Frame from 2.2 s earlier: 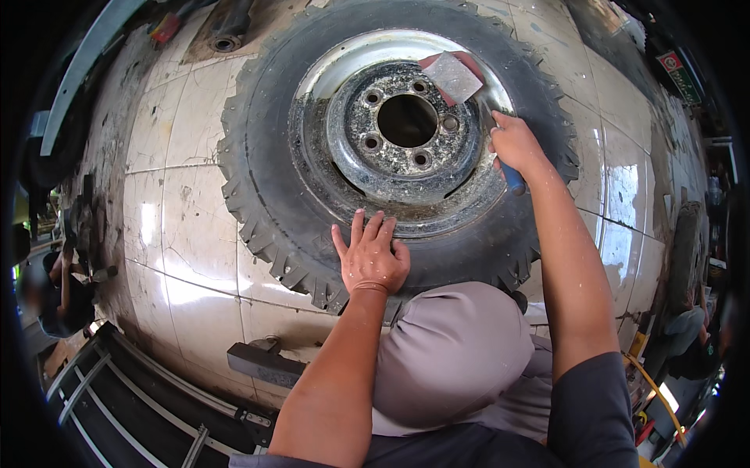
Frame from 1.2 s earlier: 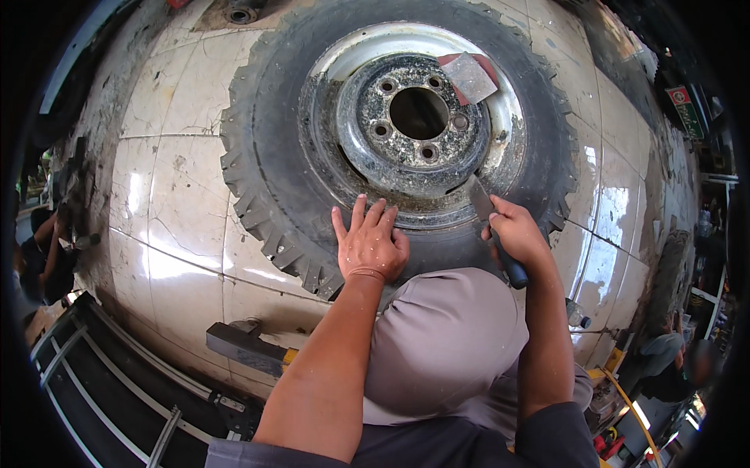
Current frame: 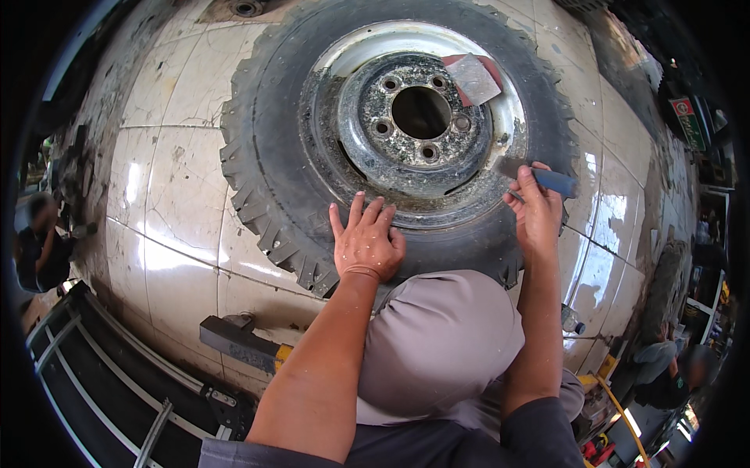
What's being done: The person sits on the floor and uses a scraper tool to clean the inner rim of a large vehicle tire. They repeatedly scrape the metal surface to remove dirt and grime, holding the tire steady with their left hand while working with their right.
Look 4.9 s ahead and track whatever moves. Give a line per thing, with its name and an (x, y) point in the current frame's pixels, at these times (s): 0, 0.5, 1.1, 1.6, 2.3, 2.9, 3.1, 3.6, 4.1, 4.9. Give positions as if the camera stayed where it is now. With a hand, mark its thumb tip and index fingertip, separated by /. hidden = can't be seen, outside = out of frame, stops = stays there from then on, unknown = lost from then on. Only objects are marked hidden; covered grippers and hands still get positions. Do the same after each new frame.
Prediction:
blue-handled metal scraper: (537, 178) (535, 160) (543, 148) (547, 146) (540, 167) (540, 169) (549, 158) (533, 137) (527, 128) (544, 148)
right hand: (523, 169)/(529, 162) (519, 159)/(526, 154) (528, 144)/(528, 144) (526, 143)/(527, 144) (521, 158)/(521, 159) (524, 159)/(524, 158) (531, 148)/(530, 148) (513, 137)/(515, 140) (511, 131)/(515, 137) (529, 147)/(529, 146)

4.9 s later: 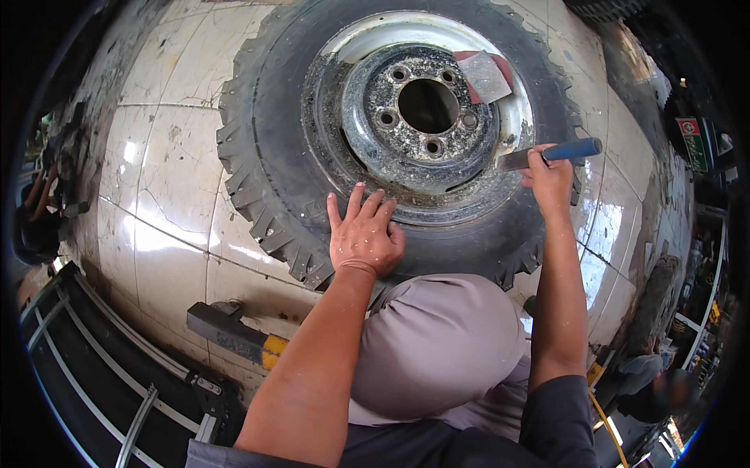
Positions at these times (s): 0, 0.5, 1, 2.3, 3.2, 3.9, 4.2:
blue-handled metal scraper: (550, 153) (547, 152) (560, 146) (538, 131) (535, 122) (543, 117) (539, 124)
right hand: (534, 151)/(534, 150) (529, 147)/(528, 147) (540, 138)/(538, 138) (522, 130)/(523, 133) (521, 117)/(526, 122) (526, 115)/(527, 118) (519, 125)/(521, 129)

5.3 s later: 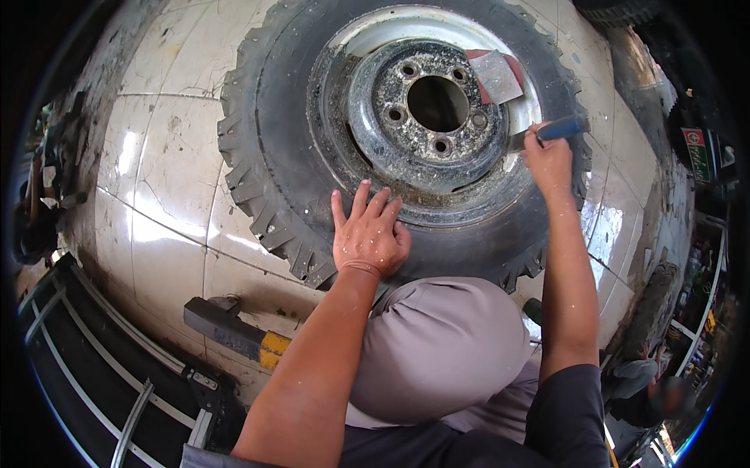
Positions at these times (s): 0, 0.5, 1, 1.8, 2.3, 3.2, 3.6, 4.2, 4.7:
blue-handled metal scraper: (547, 132) (560, 140) (556, 153) (552, 172) (554, 180) (563, 184) (549, 167) (553, 175) (570, 180)
right hand: (528, 130)/(529, 131) (531, 137)/(532, 137) (535, 145)/(535, 143) (535, 160)/(538, 157) (532, 166)/(534, 162) (542, 171)/(539, 163) (536, 161)/(533, 154) (535, 161)/(532, 156) (546, 167)/(542, 160)

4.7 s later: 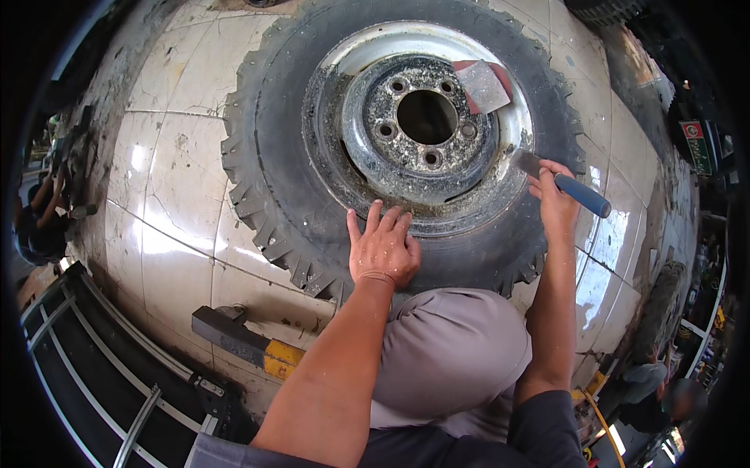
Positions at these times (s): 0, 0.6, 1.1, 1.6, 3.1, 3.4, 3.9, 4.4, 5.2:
blue-handled metal scraper: (561, 183) (559, 184) (551, 177) (570, 171) (548, 172) (546, 178) (566, 151) (551, 169) (568, 186)
right hand: (537, 171)/(533, 165) (537, 170)/(534, 163) (534, 163)/(530, 159) (551, 163)/(550, 152) (529, 169)/(522, 162) (533, 169)/(526, 162) (542, 149)/(537, 146) (533, 165)/(526, 162) (539, 176)/(531, 170)

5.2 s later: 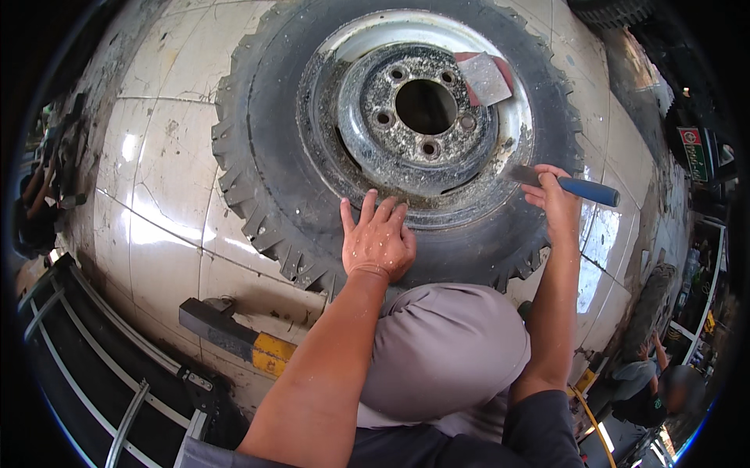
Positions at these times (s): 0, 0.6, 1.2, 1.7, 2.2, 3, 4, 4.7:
blue-handled metal scraper: (564, 184) (563, 183) (548, 162) (561, 167) (556, 169) (558, 168) (501, 112) (505, 118)
right hand: (535, 173)/(527, 167) (532, 172)/(523, 166) (534, 159)/(534, 153) (538, 158)/(539, 155) (531, 159)/(532, 156) (533, 158)/(534, 155) (490, 121)/(501, 133) (493, 124)/(505, 131)

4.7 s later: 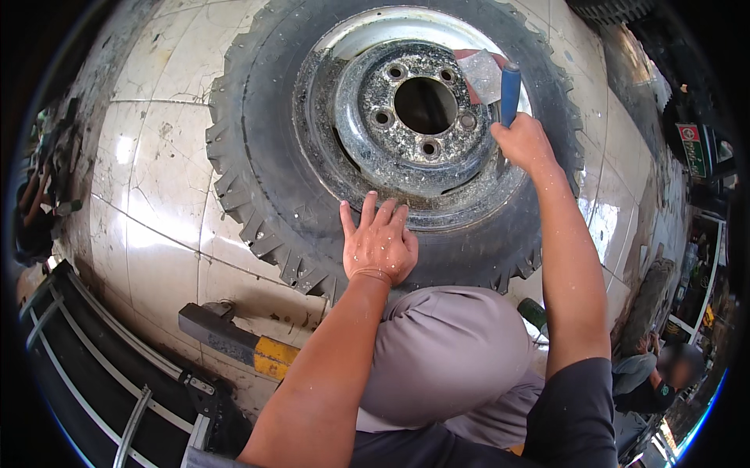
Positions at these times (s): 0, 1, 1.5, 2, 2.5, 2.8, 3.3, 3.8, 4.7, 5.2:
blue-handled metal scraper: (507, 112) (530, 118) (540, 178) (531, 191) (534, 191) (535, 194) (535, 187) (532, 175) (539, 152) (530, 175)
right hand: (496, 119)/(508, 126) (507, 123)/(514, 131) (524, 160)/(526, 141) (516, 176)/(517, 159) (517, 176)/(516, 159) (516, 178)/(516, 161) (519, 172)/(517, 155) (517, 163)/(515, 152) (512, 149)/(511, 148) (516, 163)/(511, 158)

